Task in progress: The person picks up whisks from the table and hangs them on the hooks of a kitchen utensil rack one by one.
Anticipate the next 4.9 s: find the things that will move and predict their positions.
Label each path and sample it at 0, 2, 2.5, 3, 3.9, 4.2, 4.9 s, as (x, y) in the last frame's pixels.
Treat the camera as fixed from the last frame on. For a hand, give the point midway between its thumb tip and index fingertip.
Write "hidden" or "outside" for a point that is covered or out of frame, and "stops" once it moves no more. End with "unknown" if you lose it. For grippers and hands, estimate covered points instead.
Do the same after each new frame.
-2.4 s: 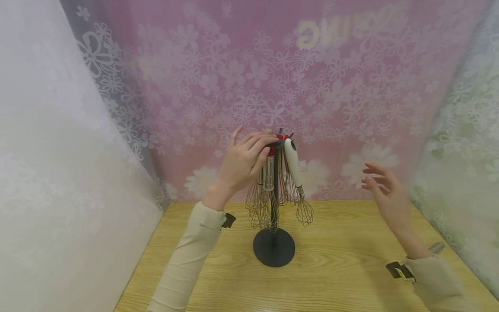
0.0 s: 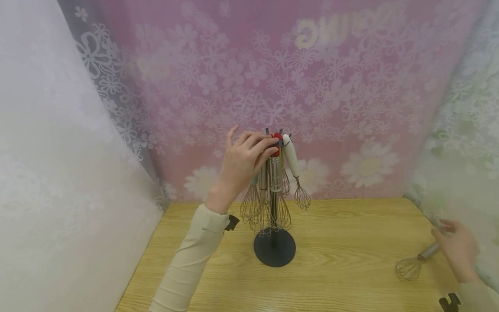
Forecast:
small steel whisk: (420, 258) hidden (406, 248) (400, 243) (389, 231) (386, 228) (379, 225)

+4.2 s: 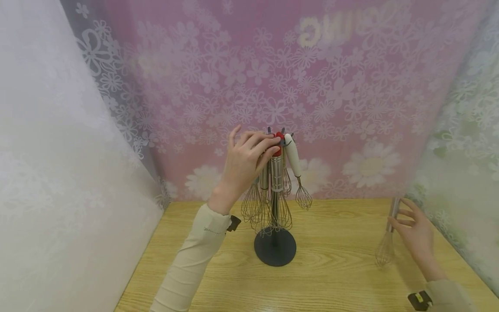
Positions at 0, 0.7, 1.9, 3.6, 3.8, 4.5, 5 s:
small steel whisk: (390, 230) (382, 226) (370, 220) (353, 213) (352, 212) (348, 210) (343, 207)
right hand: (398, 206) (389, 204) (376, 201) (361, 196) (360, 196) (356, 194) (352, 192)

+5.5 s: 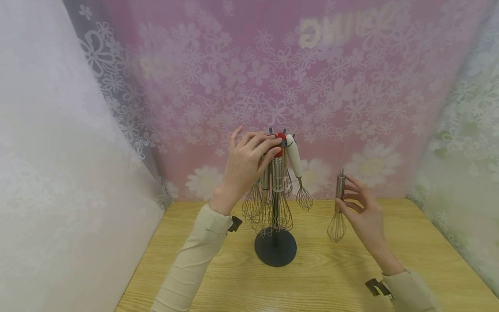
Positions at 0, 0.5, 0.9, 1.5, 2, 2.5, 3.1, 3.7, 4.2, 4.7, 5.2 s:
small steel whisk: (338, 205) (332, 202) (328, 199) (324, 196) (320, 192) (316, 188) (309, 183) (302, 178) (299, 177) (297, 177) (293, 180)
right hand: (347, 189) (340, 187) (336, 184) (332, 181) (328, 177) (324, 173) (316, 166) (305, 161) (301, 161) (299, 163) (296, 165)

